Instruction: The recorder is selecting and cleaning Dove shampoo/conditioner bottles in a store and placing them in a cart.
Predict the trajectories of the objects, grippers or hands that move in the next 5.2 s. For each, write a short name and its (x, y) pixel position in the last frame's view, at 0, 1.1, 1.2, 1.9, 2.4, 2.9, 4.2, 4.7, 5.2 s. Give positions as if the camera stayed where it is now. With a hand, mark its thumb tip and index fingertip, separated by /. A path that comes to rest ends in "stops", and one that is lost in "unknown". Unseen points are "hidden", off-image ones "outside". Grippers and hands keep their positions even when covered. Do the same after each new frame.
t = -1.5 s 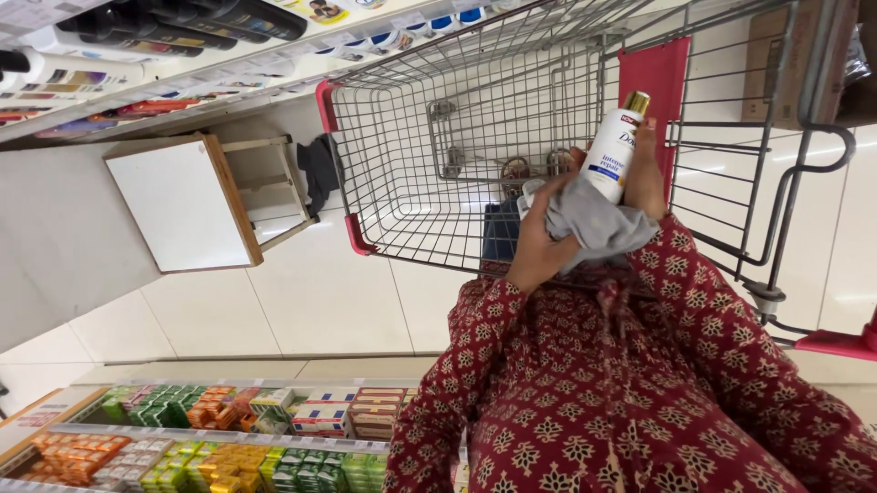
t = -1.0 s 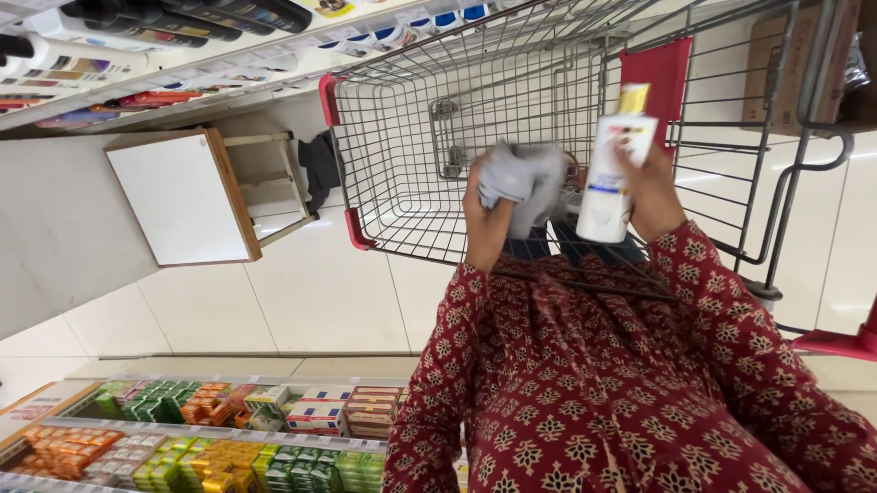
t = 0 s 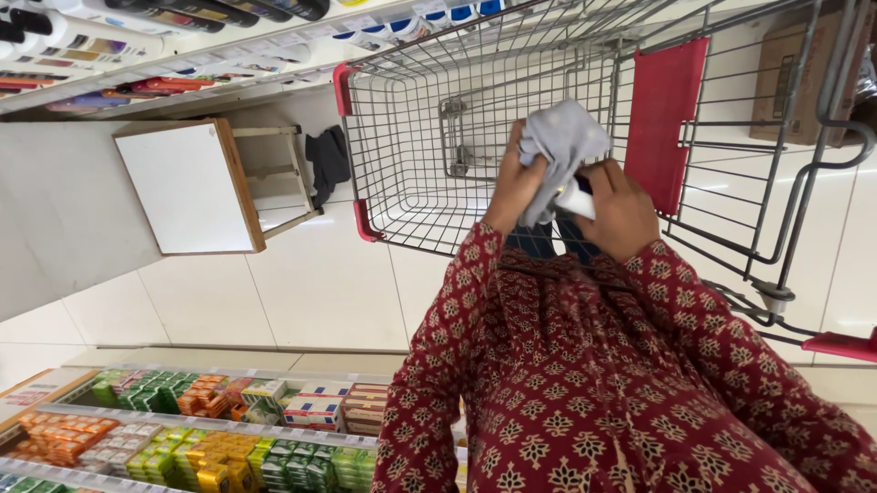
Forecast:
grey cleaning cloth: (562, 144) (534, 190) (534, 190) (534, 190) (534, 190) (534, 190) (534, 190) (532, 144) (538, 41)
white Dove bottle, blue label with red tag: (575, 200) (604, 169) (607, 146) outside hidden hidden hidden hidden hidden
white Dove bottle, purple label: hidden hidden hidden hidden hidden hidden (554, 199) (564, 211) (584, 167)
left hand: (548, 149)/(538, 119) (586, 180)/(580, 147) (610, 190)/(593, 140) outside unknown
right hand: (575, 216)/(587, 178) (599, 165)/(600, 139) (600, 154)/(600, 127) outside unknown

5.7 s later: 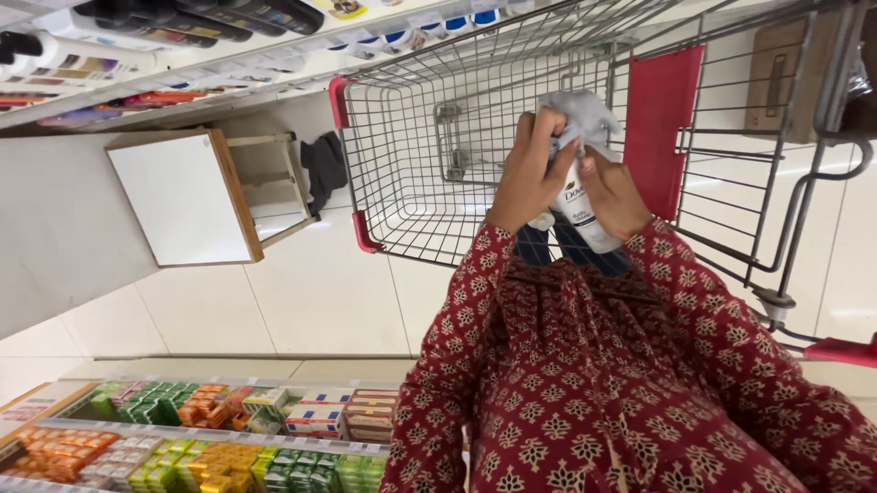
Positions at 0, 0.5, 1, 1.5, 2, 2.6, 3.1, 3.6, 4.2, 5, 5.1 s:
grey cleaning cloth: (581, 118) (554, 156) (570, 171) (534, 239) (561, 163) (527, 127) (574, 154) (598, 111) (575, 202) (564, 140) (541, 122)
white Dove bottle, purple label: (584, 208) (559, 188) (582, 213) (556, 206) (561, 207) (578, 201) (559, 208) (587, 186) (607, 147) (630, 140) (621, 149)
left hand: (577, 144)/(563, 126) (540, 158)/(516, 117) (563, 185)/(564, 142) (558, 152)/(537, 141) (542, 146)/(535, 121) (502, 148)/(505, 117) (559, 137)/(545, 132) (582, 172)/(582, 157) (569, 180)/(566, 153) (527, 194)/(544, 163) (551, 196)/(540, 156)
right hand: (587, 155)/(572, 166) (546, 198)/(567, 168) (581, 171)/(576, 189) (564, 192)/(578, 185) (565, 191)/(569, 180) (595, 151)/(573, 160) (572, 175)/(572, 167) (639, 127)/(601, 130) (662, 115)/(612, 106) (689, 102)/(635, 106) (689, 106)/(634, 100)

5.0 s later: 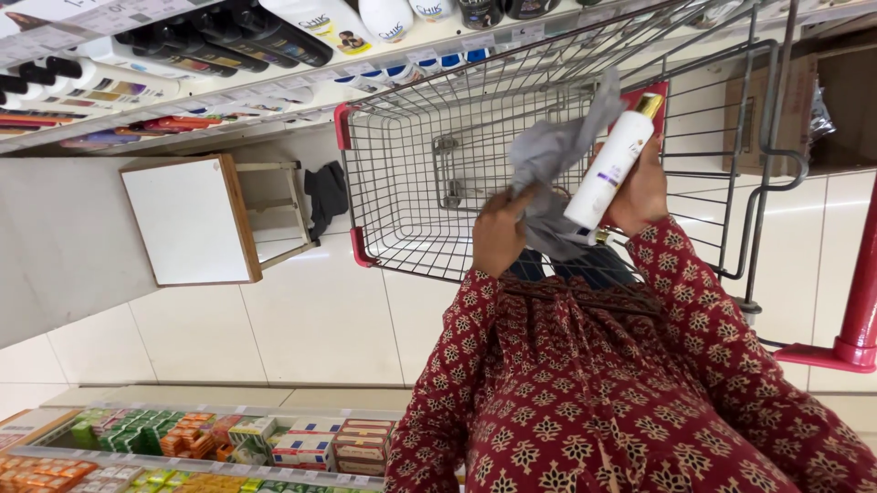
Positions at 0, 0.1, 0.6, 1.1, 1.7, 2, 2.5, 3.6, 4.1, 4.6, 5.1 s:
grey cleaning cloth: (551, 162) (529, 145) (545, 136) stops
white Dove bottle, purple label: (611, 164) (604, 172) (582, 117) outside outside outside outside outside outside hidden hidden
left hand: (519, 215)/(534, 185) (541, 216)/(530, 178) (582, 158)/(558, 109) outside outside outside outside outside outside (517, 139)/(496, 119) (508, 227)/(487, 207)
right hand: (661, 131)/(614, 134) (661, 134)/(613, 129) (596, 137)/(602, 85) outside outside outside outside outside outside (565, 135)/(569, 114) (562, 270)/(552, 241)

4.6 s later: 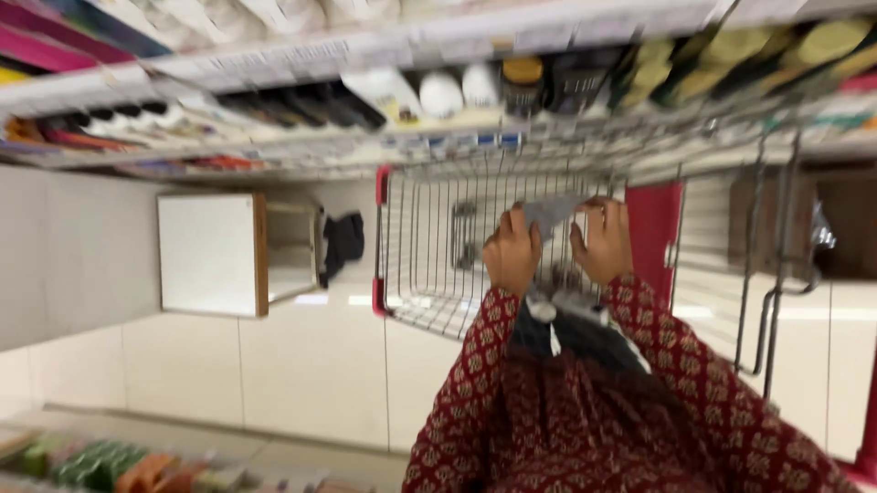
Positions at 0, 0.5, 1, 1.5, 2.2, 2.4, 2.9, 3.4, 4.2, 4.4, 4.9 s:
grey cleaning cloth: (551, 214) (551, 214) (533, 220) (537, 216) (593, 263) (572, 293) (605, 297) (578, 305) (553, 275) (535, 297) (546, 279)
white Dove bottle, teal label: (540, 308) (540, 308) (538, 299) (570, 265) (592, 274) (600, 270) (623, 244) (629, 258) (572, 297) (567, 302) (591, 312)
left hand: (535, 221)/(519, 203) (517, 294)/(499, 273) (529, 285)/(525, 272) (530, 258)/(522, 245) (595, 283)/(578, 258) (568, 280)/(566, 270) (615, 339)/(608, 280) (572, 308)/(571, 294) (559, 269)/(555, 250) (555, 263)/(549, 256) (553, 294)/(558, 254)
right hand: (576, 223)/(581, 206) (564, 342)/(557, 312) (542, 333)/(533, 318) (596, 282)/(593, 268) (618, 242)/(596, 255) (635, 233)/(610, 241) (645, 233)/(609, 238) (649, 234)/(604, 234) (567, 305)/(579, 276) (562, 314)/(572, 283) (580, 291)/(570, 279)

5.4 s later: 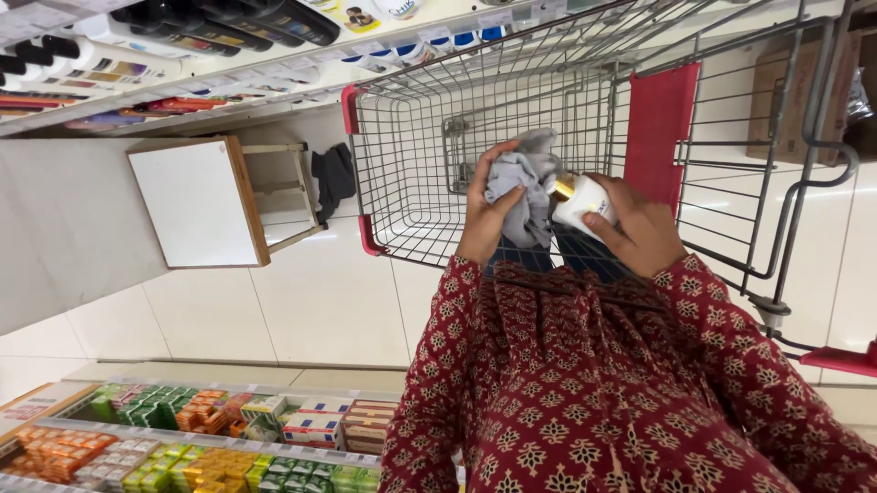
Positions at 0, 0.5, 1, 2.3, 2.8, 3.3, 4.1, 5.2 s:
grey cleaning cloth: (523, 185) (558, 177) (560, 180) (552, 178) (540, 160) (532, 177) (589, 212) (589, 212)
white Dove bottle, teal label: (584, 205) (584, 211) (588, 210) (581, 209) (572, 206) (612, 176) outside hidden
left hand: (526, 186)/(516, 146) (577, 194)/(565, 166) (586, 207)/(568, 163) (578, 202)/(561, 168) (561, 160)/(551, 157) (547, 179)/(520, 164) (738, 61)/outside unknown
right hand: (588, 211)/(594, 175) (574, 222)/(589, 181) (572, 218)/(593, 178) (569, 218)/(586, 182) (568, 223)/(584, 182) (582, 198)/(616, 162) (746, 43)/outside unknown

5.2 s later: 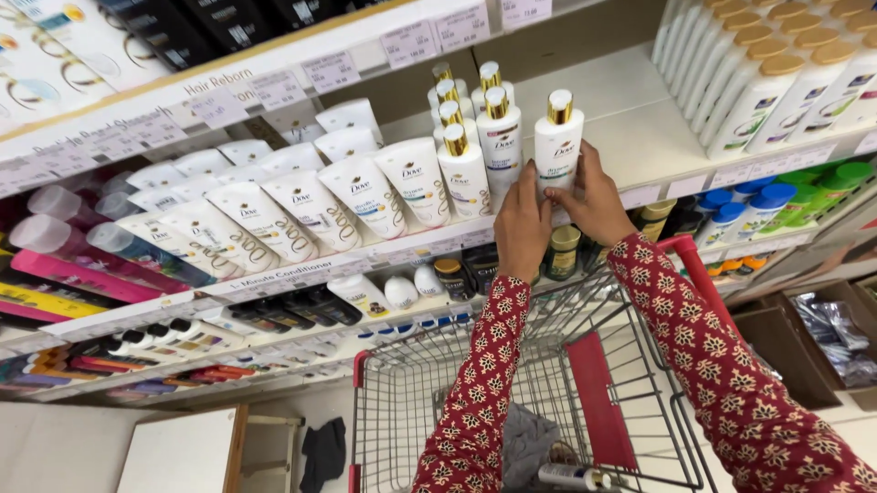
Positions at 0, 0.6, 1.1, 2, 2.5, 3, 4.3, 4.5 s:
grey cleaning cloth: (526, 438) (526, 438) (501, 454) (498, 453) (473, 413) (489, 398) (447, 414) (460, 466)
white Dove bottle, blue label: (569, 477) (569, 477) outside (548, 484) (521, 430) (507, 456) stops
left hand: (548, 199)/(531, 160) (495, 390)/(486, 372) outside outside (500, 455)/(489, 451) (507, 433)/(485, 416) (490, 417)/(472, 401) (491, 427)/(477, 410)
right hand: (547, 194)/(568, 141) (545, 413)/(539, 395) outside outside/(565, 490) (532, 455)/(534, 428) (529, 420)/(518, 433) outside/(523, 452) (531, 475)/(530, 449)

